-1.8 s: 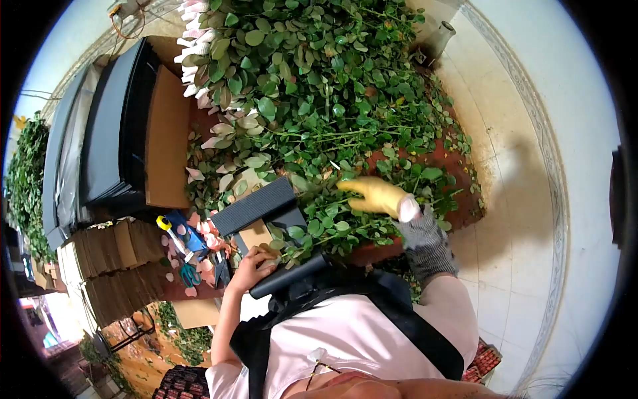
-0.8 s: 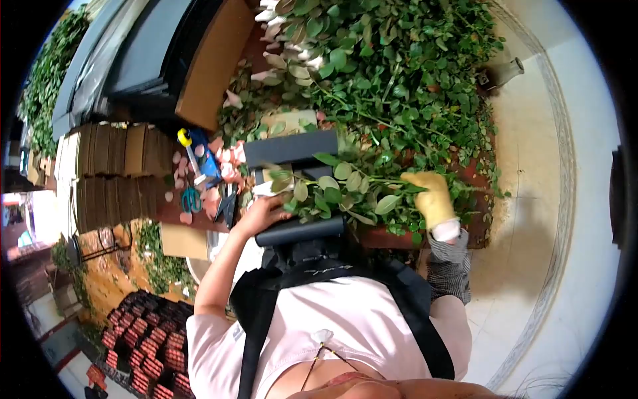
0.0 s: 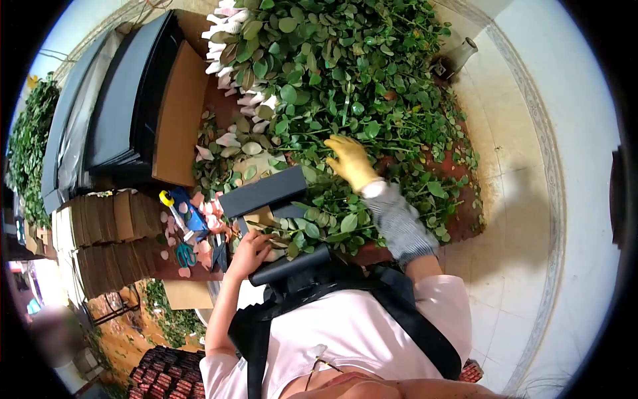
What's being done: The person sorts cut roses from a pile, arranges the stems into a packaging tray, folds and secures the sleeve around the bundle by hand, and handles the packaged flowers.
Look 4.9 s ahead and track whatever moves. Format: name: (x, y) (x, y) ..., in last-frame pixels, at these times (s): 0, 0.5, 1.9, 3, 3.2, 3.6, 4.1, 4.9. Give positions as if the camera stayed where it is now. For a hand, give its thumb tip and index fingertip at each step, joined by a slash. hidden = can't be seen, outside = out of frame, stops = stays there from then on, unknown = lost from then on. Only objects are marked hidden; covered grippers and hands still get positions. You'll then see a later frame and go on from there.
long-stemmed leafy rose: hidden (327, 116) (334, 217) hidden hidden hidden hidden hidden
small bunch of leafy roses: hidden hidden hidden hidden hidden outside (298, 64) (329, 133)
left hand: (270, 248)/(271, 237) (272, 245)/(263, 238) (270, 247)/(269, 224) stops
right hand: (327, 157)/(326, 141) (376, 117)/(367, 108) (333, 163)/(328, 146) (333, 151)/(332, 140) (329, 49)/(326, 26) outside (311, 55)/(310, 53) (325, 135)/(320, 125)

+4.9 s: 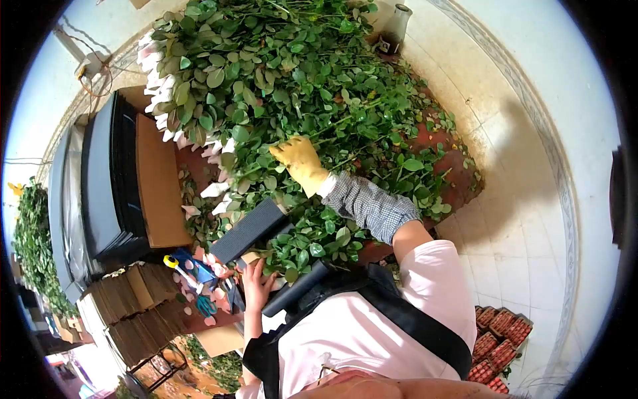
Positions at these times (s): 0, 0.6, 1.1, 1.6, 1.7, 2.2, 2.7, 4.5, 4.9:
long-stemmed leafy rose: hidden hidden hidden (311, 157) (311, 155) (304, 132) (302, 134) (328, 217) (333, 220)
right hand: (286, 158)/(278, 152) (311, 146)/(310, 140) (316, 175)/(314, 157) (313, 134)/(304, 127) (321, 142)/(315, 141) (324, 113)/(313, 105) (326, 122)/(324, 112) (354, 211)/(353, 206) (347, 205)/(343, 196)

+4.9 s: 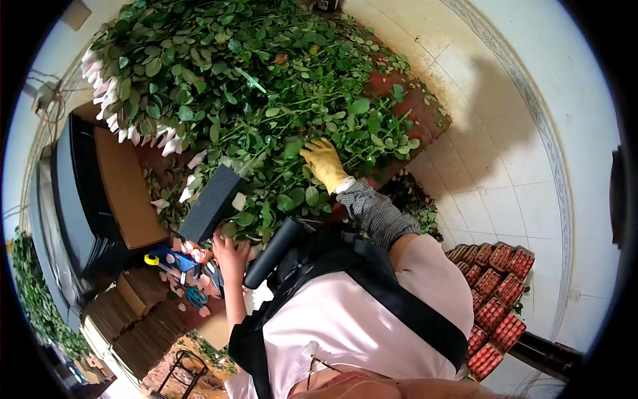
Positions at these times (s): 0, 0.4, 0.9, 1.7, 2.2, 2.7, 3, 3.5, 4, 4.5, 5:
long-stemmed leafy rose: hidden hidden (261, 119) (246, 97) (255, 139) (242, 140) (242, 140) hidden hidden hidden hidden
long-stemmed leafy rose: hidden hidden hidden hidden hidden outside (186, 16) (263, 136) (302, 164) (269, 180) hidden
white mesh bud sleeve: hidden hidden hidden hidden hidden hidden (92, 48) (192, 211) (232, 218) (214, 232) (214, 232)
left hand: (245, 242)/(229, 226) (246, 245)/(230, 231) (248, 244)/(232, 230) (246, 243)/(232, 235) (249, 245)/(232, 233) (250, 246)/(233, 233) (250, 246)/(234, 234) (248, 243)/(233, 238) (245, 248)/(231, 240) (246, 259)/(245, 267) (238, 249)/(235, 254)
right hand: (307, 158)/(301, 150) (305, 149)/(304, 138) (279, 120)/(275, 115) (285, 68)/(274, 65) (273, 127)/(271, 121) outside (234, 10)/(232, 10) (343, 87)/(334, 86) (338, 148)/(332, 140) (263, 239)/(265, 235) (251, 240)/(250, 231)

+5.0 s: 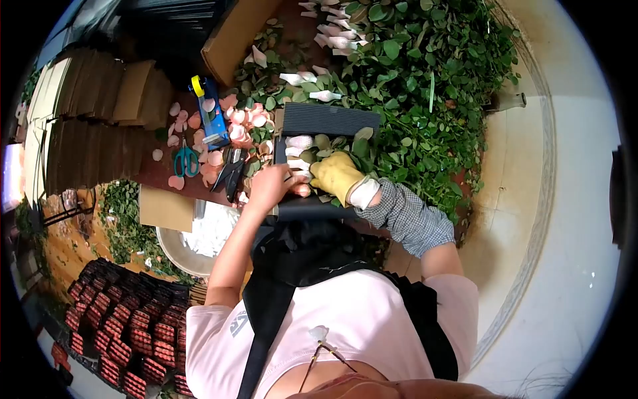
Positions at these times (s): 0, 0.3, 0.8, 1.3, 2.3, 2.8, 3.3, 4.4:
white mesh bud sleeve: (299, 176) (257, 157) hidden hidden hidden hidden hidden hidden
left hand: (300, 177)/(287, 177) (239, 161)/(242, 162) (267, 160)/(269, 162) (300, 157)/(290, 157) (207, 227)/(187, 217) (300, 155)/(292, 155) (270, 161)/(270, 166) (310, 187)/(303, 190)
right hand: (315, 182)/(320, 175) (321, 178)/(323, 175) (317, 167)/(322, 166) (321, 155)/(325, 155) (319, 154)/(326, 153) (315, 155)/(325, 154) (318, 167)/(319, 157) (313, 162)/(321, 162)

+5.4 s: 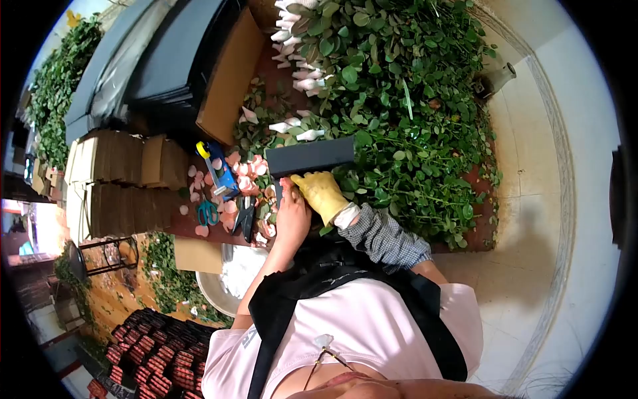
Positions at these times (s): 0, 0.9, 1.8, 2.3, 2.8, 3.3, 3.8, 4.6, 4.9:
black corrugated packaging sleeve: (314, 190) (311, 202) (319, 202) (313, 196) stops
small brown cardboard insert: hidden hidden (202, 178) (300, 201) (300, 200) stops
long-stemmed leafy rose: hidden hidden hidden hidden hidden (376, 93) (370, 111) (379, 206) (379, 206)
long-stemmed leafy rose: hidden hidden hidden hidden hidden hidden hidden (393, 169) (383, 201)
left hand: (304, 205)/(299, 196) (284, 203)/(289, 189) (213, 196)/(202, 174) (293, 193)/(283, 195) (314, 237)/(302, 215) (312, 236)/(304, 216) (312, 237)/(302, 215) (312, 230)/(309, 205) (279, 199)/(280, 198)
right hand: (302, 187)/(297, 178) (397, 246)/(353, 203) (311, 208)/(301, 178) (328, 201)/(325, 189) (305, 207)/(304, 181) (385, 97)/(384, 93) (394, 133)/(398, 120) (409, 176)/(410, 156) (395, 202)/(388, 188)

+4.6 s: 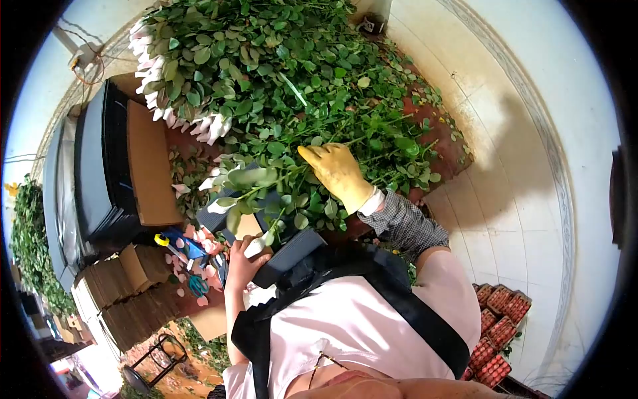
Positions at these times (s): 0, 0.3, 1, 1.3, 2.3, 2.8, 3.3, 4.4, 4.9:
long-stemmed leafy rose: (297, 168) (293, 208) (305, 189) (299, 180) hidden hidden hidden hidden hidden
long-stemmed leafy rose: hidden hidden hidden hidden hidden (241, 9) (246, 46) (314, 194) (314, 194)
left hand: (269, 258)/(256, 238) (238, 244)/(241, 242) (261, 256)/(253, 243) (263, 257)/(255, 247) (264, 257)/(256, 241) (257, 252)/(256, 240) (257, 249)/(256, 237) (259, 249)/(253, 237) (260, 250)/(254, 243)
right hand: (316, 163)/(303, 147) (307, 201)/(288, 194) (321, 207)/(313, 191) (298, 163)/(296, 159) (309, 155)/(298, 139) (257, 10)/(256, 8) (266, 59)/(272, 58) (343, 177)/(335, 165) (228, 18)/(225, 8)

